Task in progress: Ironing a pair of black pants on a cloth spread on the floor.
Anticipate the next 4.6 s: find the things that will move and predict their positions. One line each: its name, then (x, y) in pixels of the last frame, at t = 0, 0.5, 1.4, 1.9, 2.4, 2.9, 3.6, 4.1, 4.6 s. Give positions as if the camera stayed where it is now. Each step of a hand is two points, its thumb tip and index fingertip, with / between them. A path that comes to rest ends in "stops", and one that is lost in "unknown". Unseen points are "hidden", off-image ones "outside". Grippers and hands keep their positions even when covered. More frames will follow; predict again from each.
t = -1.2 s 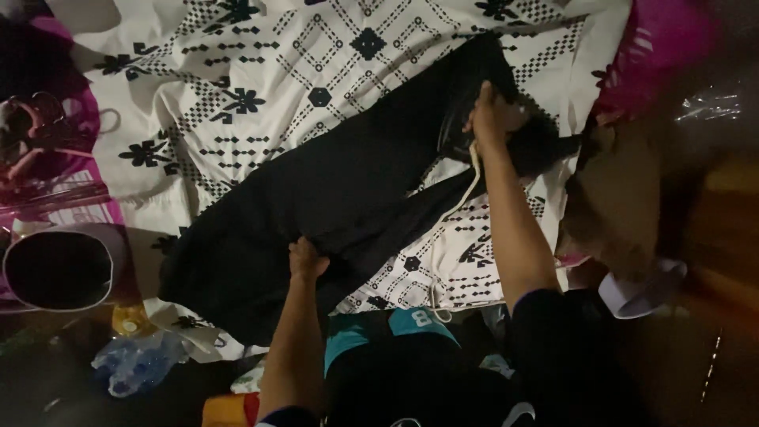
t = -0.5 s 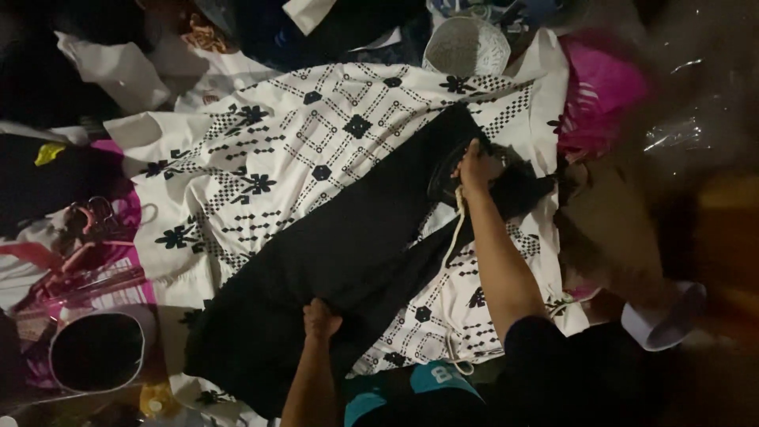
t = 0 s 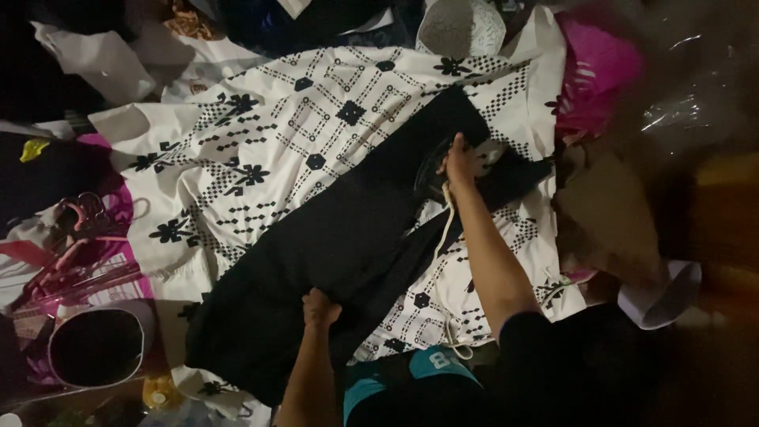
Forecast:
dark clothes iron with white cord: (444, 170) (429, 171) (348, 251) (330, 276) (314, 307) (294, 330) (247, 351) (256, 358) (267, 348)
black pants: (338, 243) (338, 243) (338, 243) (357, 246) (351, 265) (349, 269) (353, 260) (354, 258) (354, 253)
left hand: (337, 306)/(317, 292) (337, 311)/(320, 299) (350, 307)/(335, 294) (272, 363)/(260, 369) (262, 359)/(276, 360) (263, 356)/(277, 352) (274, 358)/(287, 348) (280, 356)/(281, 350) (289, 355)/(292, 351)
right hand: (456, 134)/(447, 154) (435, 137)/(432, 158) (353, 227)/(358, 242) (330, 249)/(341, 261) (315, 280)/(328, 289) (295, 305)/(310, 312) (250, 333)/(267, 337) (251, 346)/(270, 343) (265, 343)/(278, 333)

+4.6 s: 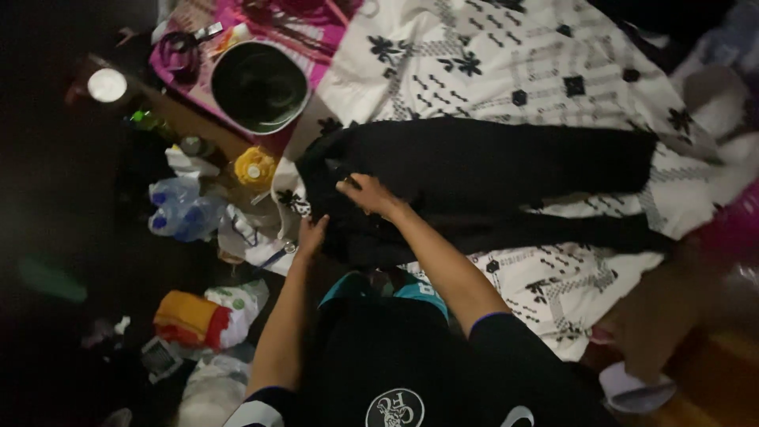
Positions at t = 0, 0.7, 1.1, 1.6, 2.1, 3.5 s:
dark clothes iron with white cord: (355, 190) (511, 221) (563, 237) (534, 249) (522, 241) (551, 243)
black pants: (451, 178) (437, 163) (437, 158) (442, 159) (441, 157) (494, 168)
left hand: (329, 214)/(328, 214) (323, 206)/(310, 206) (321, 192)/(298, 184) (328, 186)/(308, 184) (333, 181)/(311, 179) (381, 192)/(379, 182)
right hand: (342, 187)/(351, 189) (491, 234)/(494, 235) (546, 242)/(549, 244) (510, 249)/(513, 250) (497, 243)/(499, 250) (444, 235)/(450, 225)

